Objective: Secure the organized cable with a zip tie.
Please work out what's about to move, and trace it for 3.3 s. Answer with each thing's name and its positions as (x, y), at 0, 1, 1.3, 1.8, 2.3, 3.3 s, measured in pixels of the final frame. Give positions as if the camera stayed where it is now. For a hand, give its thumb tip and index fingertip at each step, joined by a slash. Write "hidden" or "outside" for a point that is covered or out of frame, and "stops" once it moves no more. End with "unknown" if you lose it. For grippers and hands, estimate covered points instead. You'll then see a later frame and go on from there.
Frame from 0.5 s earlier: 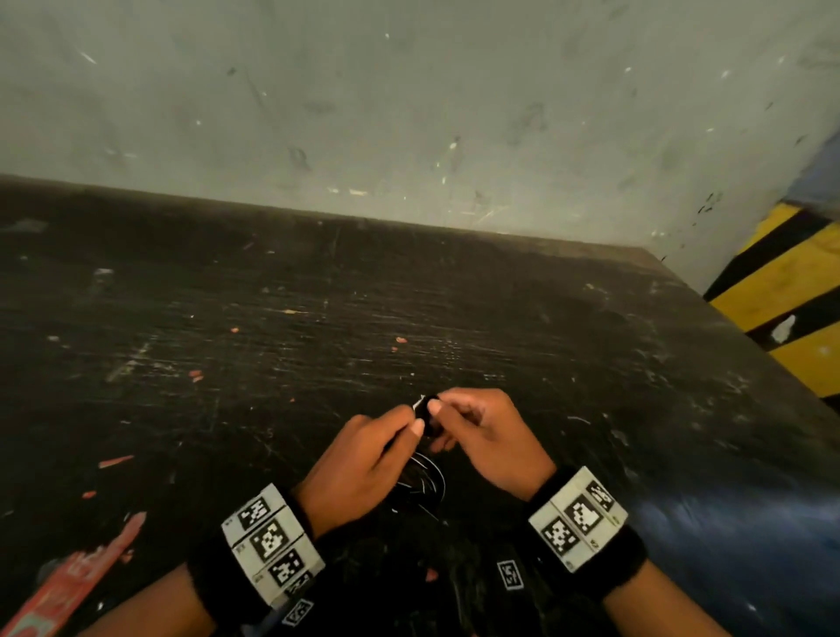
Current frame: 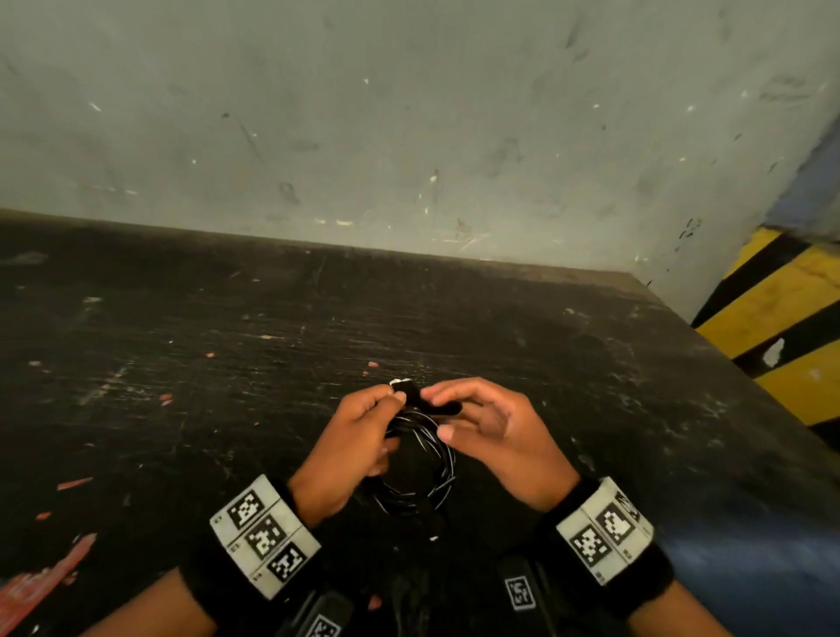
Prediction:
coiled black cable with tie: (412, 460) (495, 456) (482, 478) (446, 459) (431, 475) (484, 524)
left hand: (405, 396)/(411, 411) (473, 409)/(471, 404) (466, 426)/(466, 437) (436, 409)/(445, 412) (425, 438)/(428, 434) (444, 529)/(447, 520)
right hand: (437, 428)/(433, 408) (508, 441)/(504, 428) (486, 464)/(479, 457) (456, 448)/(442, 433) (435, 430)/(433, 424) (520, 508)/(531, 502)

